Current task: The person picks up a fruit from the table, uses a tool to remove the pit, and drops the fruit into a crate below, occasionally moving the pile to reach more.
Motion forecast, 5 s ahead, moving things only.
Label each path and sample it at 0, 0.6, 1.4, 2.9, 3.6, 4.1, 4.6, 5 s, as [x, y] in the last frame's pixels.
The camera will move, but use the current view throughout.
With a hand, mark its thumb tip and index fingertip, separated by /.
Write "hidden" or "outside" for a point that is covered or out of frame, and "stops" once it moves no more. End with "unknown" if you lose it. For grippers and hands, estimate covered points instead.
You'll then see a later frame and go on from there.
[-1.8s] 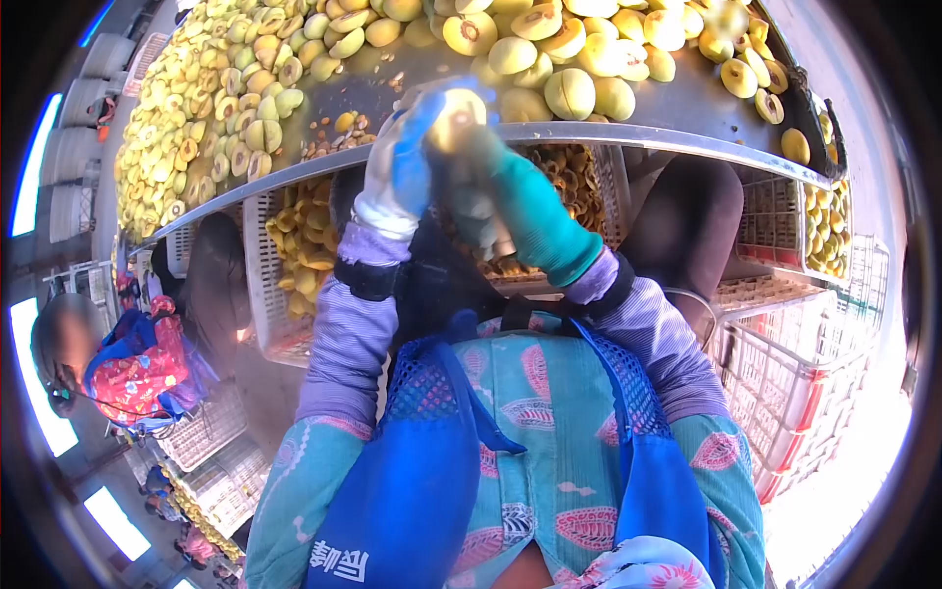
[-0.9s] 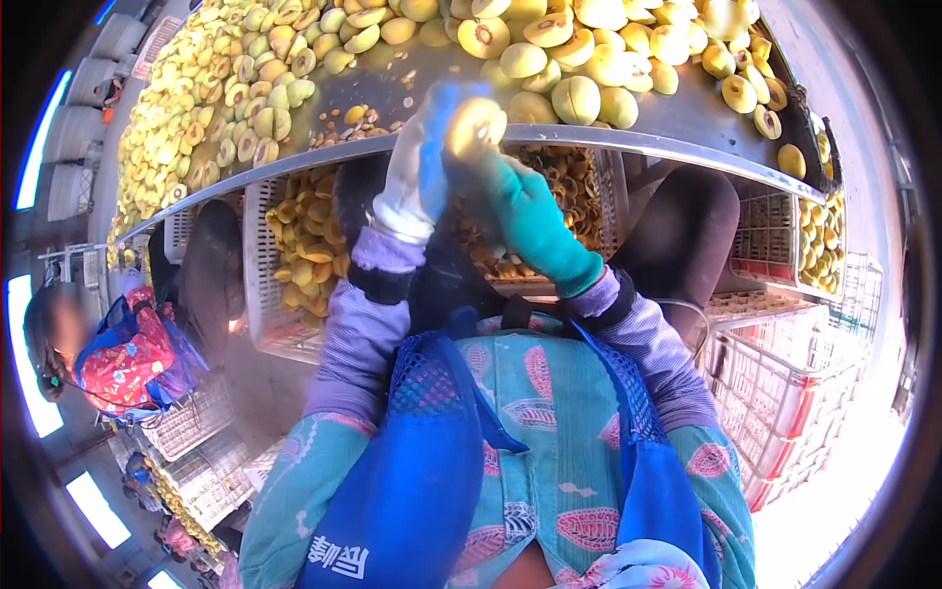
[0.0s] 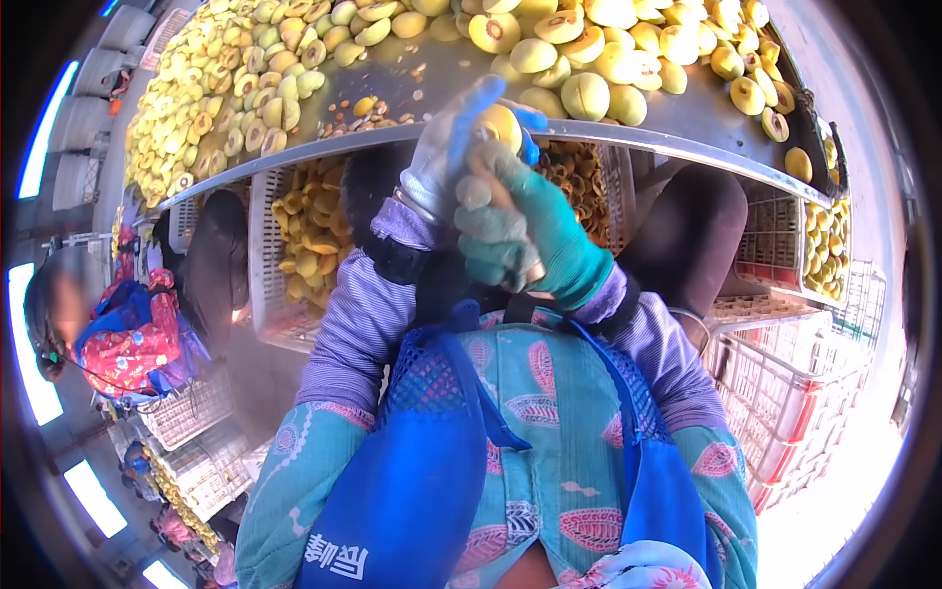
wooden-handled pitting knife: [497, 191] [542, 143] [486, 129] [492, 127] [485, 178] [474, 203] [516, 230] [520, 111]
yellow peach half: hidden hidden [482, 100] [496, 102] [510, 116] [477, 128] hidden hidden
left hand: [506, 112]/[510, 96] [505, 29]/[482, 30] [460, 63]/[475, 76] [484, 74]/[488, 76] [505, 71]/[517, 85] [460, 83]/[491, 104] [345, 113]/[318, 117] [478, 49]/[474, 39]
right hand: [499, 140]/[481, 186] [536, 115]/[523, 146] [475, 135]/[474, 153] [482, 123]/[477, 148] [496, 131]/[465, 173] [456, 143]/[443, 199] [514, 183]/[501, 208] [513, 107]/[510, 125]

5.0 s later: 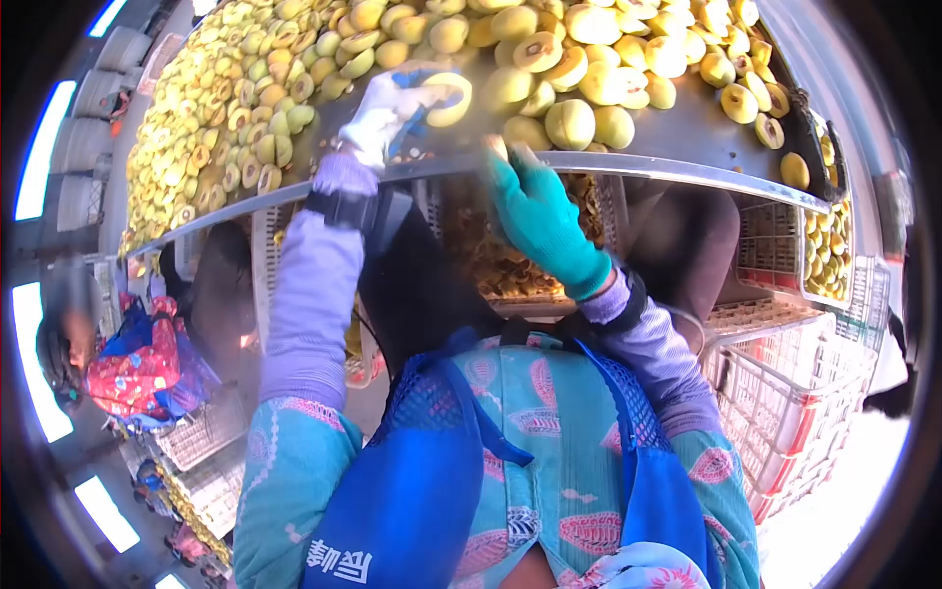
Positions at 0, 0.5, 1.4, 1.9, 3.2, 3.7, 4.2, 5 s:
wooden-handled pitting knife: [497, 152] [459, 170] [457, 235] [525, 244] [473, 210] [477, 199] [509, 251] [477, 260]
yellow peach half: [446, 99] [450, 144] [452, 163] hidden hidden hidden hidden hidden
yellow peach half: [508, 85] [508, 85] [508, 85] [514, 83] [475, 151] [489, 177] [510, 175] [479, 172]
left hand: [454, 85]/[452, 72] [411, 109]/[452, 119] [440, 152]/[449, 134] [531, 102]/[499, 43] [441, 123]/[476, 118] [479, 120]/[506, 151] [524, 131]/[535, 166] [471, 115]/[506, 150]
right hand: [489, 151]/[489, 165] [452, 176]/[454, 203] [454, 189]/[440, 233] [523, 193]/[504, 230] [475, 188]/[457, 237] [469, 209]/[458, 258] [492, 194]/[478, 246] [469, 201]/[450, 257]

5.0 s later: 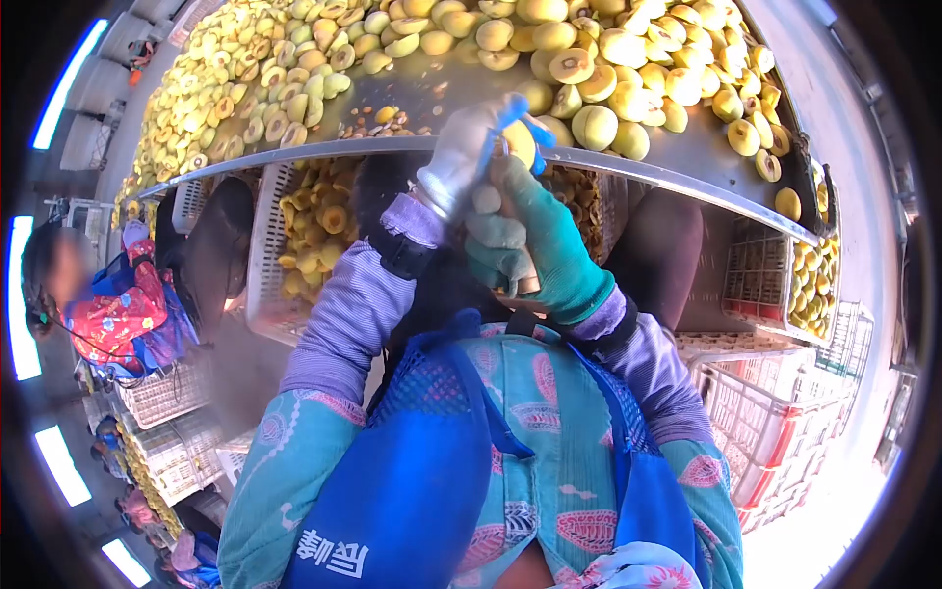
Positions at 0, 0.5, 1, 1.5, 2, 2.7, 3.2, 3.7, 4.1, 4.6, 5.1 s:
wooden-handled pitting knife: [509, 214] [524, 215] [500, 219] [553, 214] [569, 205] [504, 137] [496, 148] [510, 205] [501, 201] [562, 214] [518, 142]
yellow peach half: [517, 144] [507, 144] [508, 159] [455, 143] hidden hidden hidden hidden hidden hidden hidden
yellow peach half: hidden hidden hidden hidden hidden [484, 117] [495, 133] [515, 146] [463, 153] hidden hidden
left hand: [520, 94]/[541, 133] [508, 103]/[527, 132] [505, 119]/[528, 138] [431, 99]/[481, 115] [520, 55]/[488, 46] [473, 104]/[483, 91] [475, 100]/[492, 111] [521, 107]/[531, 136] [456, 137]/[463, 128] [538, 100]/[539, 71] [488, 91]/[506, 96]
right hand: [509, 162]/[487, 205] [506, 162]/[495, 200] [498, 172]/[469, 216] [567, 175]/[534, 205] [572, 158]/[550, 185] [496, 147]/[503, 162] [476, 168]/[490, 176] [513, 151]/[491, 185] [511, 164]/[489, 198] [566, 169]/[543, 194] [509, 146]/[513, 160]

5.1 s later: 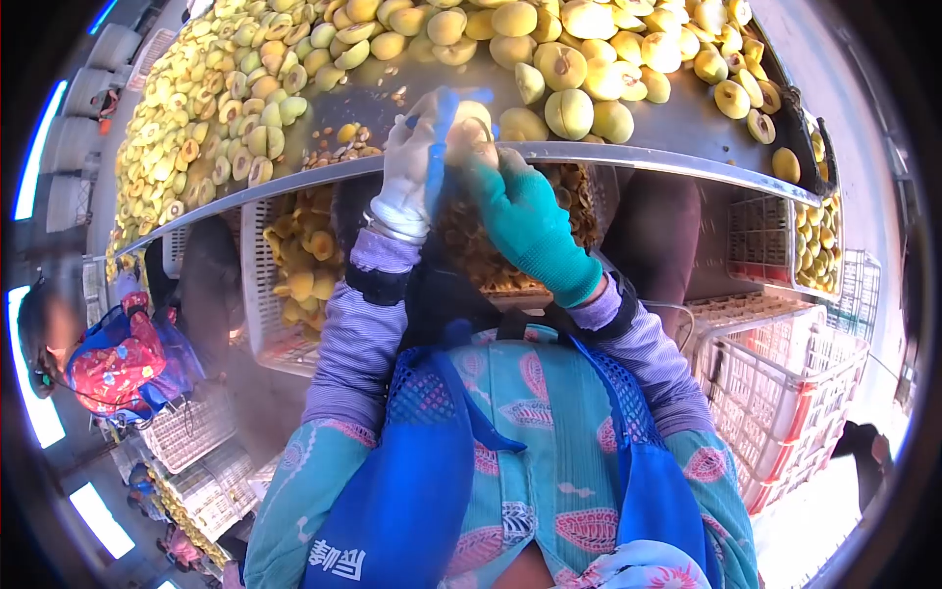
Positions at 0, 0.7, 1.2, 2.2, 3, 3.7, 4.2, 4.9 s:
wooden-handled pitting knife: [483, 152] [478, 180] [494, 215] outside outside [470, 143] [481, 146] [459, 190]
yellow peach half: [469, 127] [491, 154] [500, 144] hidden hidden hidden hidden hidden
pile of peach halves: [601, 53] [601, 53] [601, 53] outside [506, 53] [518, 67] stops
yellow peach half: hidden hidden hidden hidden hidden [333, 119] [419, 155] [463, 166]
left hand: [442, 97]/[465, 98] [475, 107]/[500, 126] [488, 101]/[516, 132] outside [467, 5]/outside [314, 93]/[347, 102] [420, 143]/[419, 122] [441, 119]/[467, 130]
right hand: [472, 160]/[482, 172] [477, 177]/[457, 226] [494, 157]/[468, 195] outside outside [447, 164]/[461, 154] [467, 166]/[477, 172] [455, 201]/[460, 216]

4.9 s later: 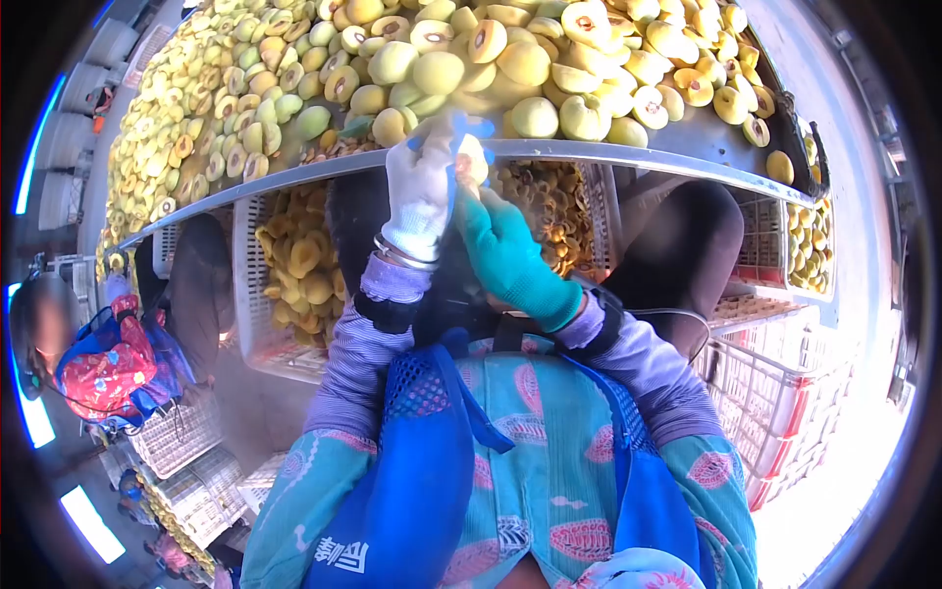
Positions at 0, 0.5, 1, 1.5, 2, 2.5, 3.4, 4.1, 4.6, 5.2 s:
wooden-handled pitting knife: [468, 184] [499, 227] [488, 261] [477, 169] [444, 159] [449, 178] [494, 222] [444, 166] [433, 182] [509, 241]
yellow peach half: [471, 161] [503, 163] [368, 187] hidden hidden hidden hidden hidden hidden hidden
yellow peach half: [393, 127] [393, 127] [393, 127] [366, 116] [436, 135] [453, 154] [329, 215] hidden hidden hidden
yellow peach half: hidden hidden hidden hidden hidden hidden hidden [411, 151] [436, 157] [307, 248]
left hand: [451, 112]/[475, 125] [529, 133]/[531, 166] [344, 159]/[383, 162] [383, 97]/[393, 86] [400, 103]/[426, 102] [434, 109]/[460, 116] [335, 177]/[342, 175] [397, 113]/[428, 116] [409, 117]/[437, 123] [301, 158]/[287, 159]
right hand: [465, 194]/[467, 211] [503, 173]/[486, 209] [494, 201]/[473, 257] [466, 177]/[461, 197] [434, 166]/[438, 185] [440, 178]/[436, 219] [497, 196]/[483, 233] [432, 174]/[439, 194] [424, 184]/[429, 229] [499, 195]/[486, 224]

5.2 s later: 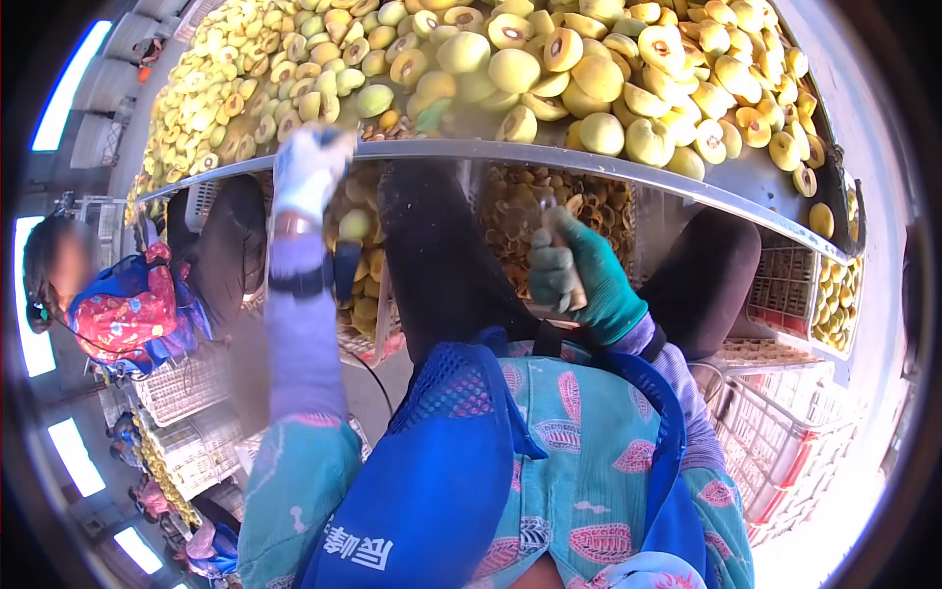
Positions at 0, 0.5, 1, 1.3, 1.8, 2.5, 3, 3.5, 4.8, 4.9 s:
wooden-handled pitting knife: [564, 253] [481, 163] [515, 165] [513, 174] [531, 186] [529, 190] [552, 250] [579, 254] [525, 192] [528, 233]
yellow peach half: hidden [420, 109] [494, 146] [511, 148] [532, 163] [536, 172] [560, 179] [382, 202] hidden hidden
left hand: [362, 134]/[346, 133] [393, 82]/[437, 77] [472, 110]/[510, 104] [496, 130]/[519, 111] [524, 123]/[542, 127] [536, 136]/[547, 136] [582, 147]/[589, 159] [410, 159]/[398, 158] [530, 112]/[550, 134] [535, 118]/[555, 143]
right hand: [561, 206]/[546, 233] [472, 172]/[471, 190] [504, 170]/[499, 204] [508, 174]/[489, 208] [520, 191]/[506, 223] [527, 197]/[507, 241] [562, 189]/[550, 235] [572, 214]/[558, 249] [523, 188]/[501, 238] [532, 186]/[515, 237]

